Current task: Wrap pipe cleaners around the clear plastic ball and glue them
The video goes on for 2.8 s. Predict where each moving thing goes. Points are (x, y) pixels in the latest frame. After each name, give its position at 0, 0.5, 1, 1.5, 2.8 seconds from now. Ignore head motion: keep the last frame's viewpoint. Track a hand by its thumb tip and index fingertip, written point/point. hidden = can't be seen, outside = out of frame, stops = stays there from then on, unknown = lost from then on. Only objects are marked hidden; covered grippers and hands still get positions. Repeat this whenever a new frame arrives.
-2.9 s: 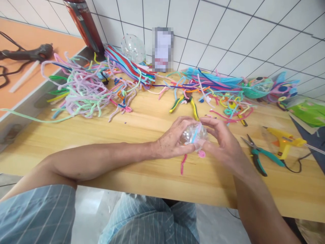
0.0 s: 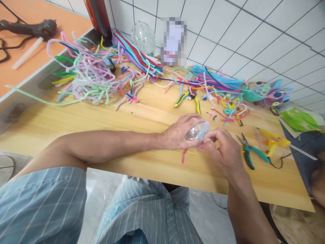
yellow hot glue gun: (273, 140) (273, 140) (273, 140) (273, 140) (238, 134)
left hand: (203, 145)/(207, 123) (203, 145)/(207, 125) (201, 143)/(207, 123) (198, 139)/(204, 120) (197, 137)/(203, 117)
right hand: (205, 137)/(205, 142) (206, 137)/(209, 133) (203, 134)/(207, 126) (238, 150)/(236, 150) (228, 140)/(227, 139)

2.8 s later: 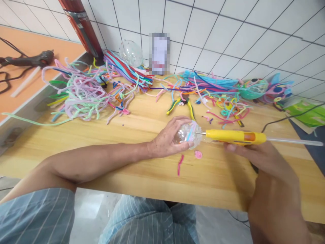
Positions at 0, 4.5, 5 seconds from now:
yellow hot glue gun: (236, 138) (230, 139) (229, 140)
right hand: (224, 146)/(225, 144) (217, 146)/(216, 146) (216, 148)/(215, 146)

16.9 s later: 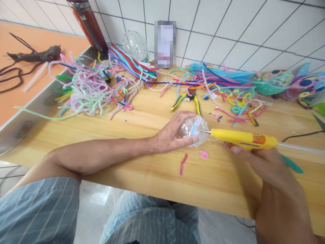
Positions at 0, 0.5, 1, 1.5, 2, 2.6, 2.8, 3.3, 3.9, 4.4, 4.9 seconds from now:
yellow hot glue gun: (243, 139) (240, 140) (243, 140) (246, 140) (238, 140) stops

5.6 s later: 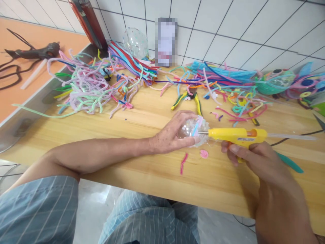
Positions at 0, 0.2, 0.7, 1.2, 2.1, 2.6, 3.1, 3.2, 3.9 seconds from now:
yellow hot glue gun: (239, 137) (243, 136) (241, 138) (240, 138) (310, 121) (300, 135) (297, 137) stops
teal-handled pliers: (289, 162) (289, 162) (289, 162) (289, 162) (289, 162) (289, 162) (263, 166) (259, 170) hidden
right hand: (228, 144)/(231, 158) (231, 143)/(228, 150) (227, 145)/(228, 152) (228, 145)/(228, 153) (284, 124)/(280, 127) (287, 142)/(300, 146) (255, 152)/(261, 153) (256, 152)/(260, 155) (212, 143)/(218, 138)

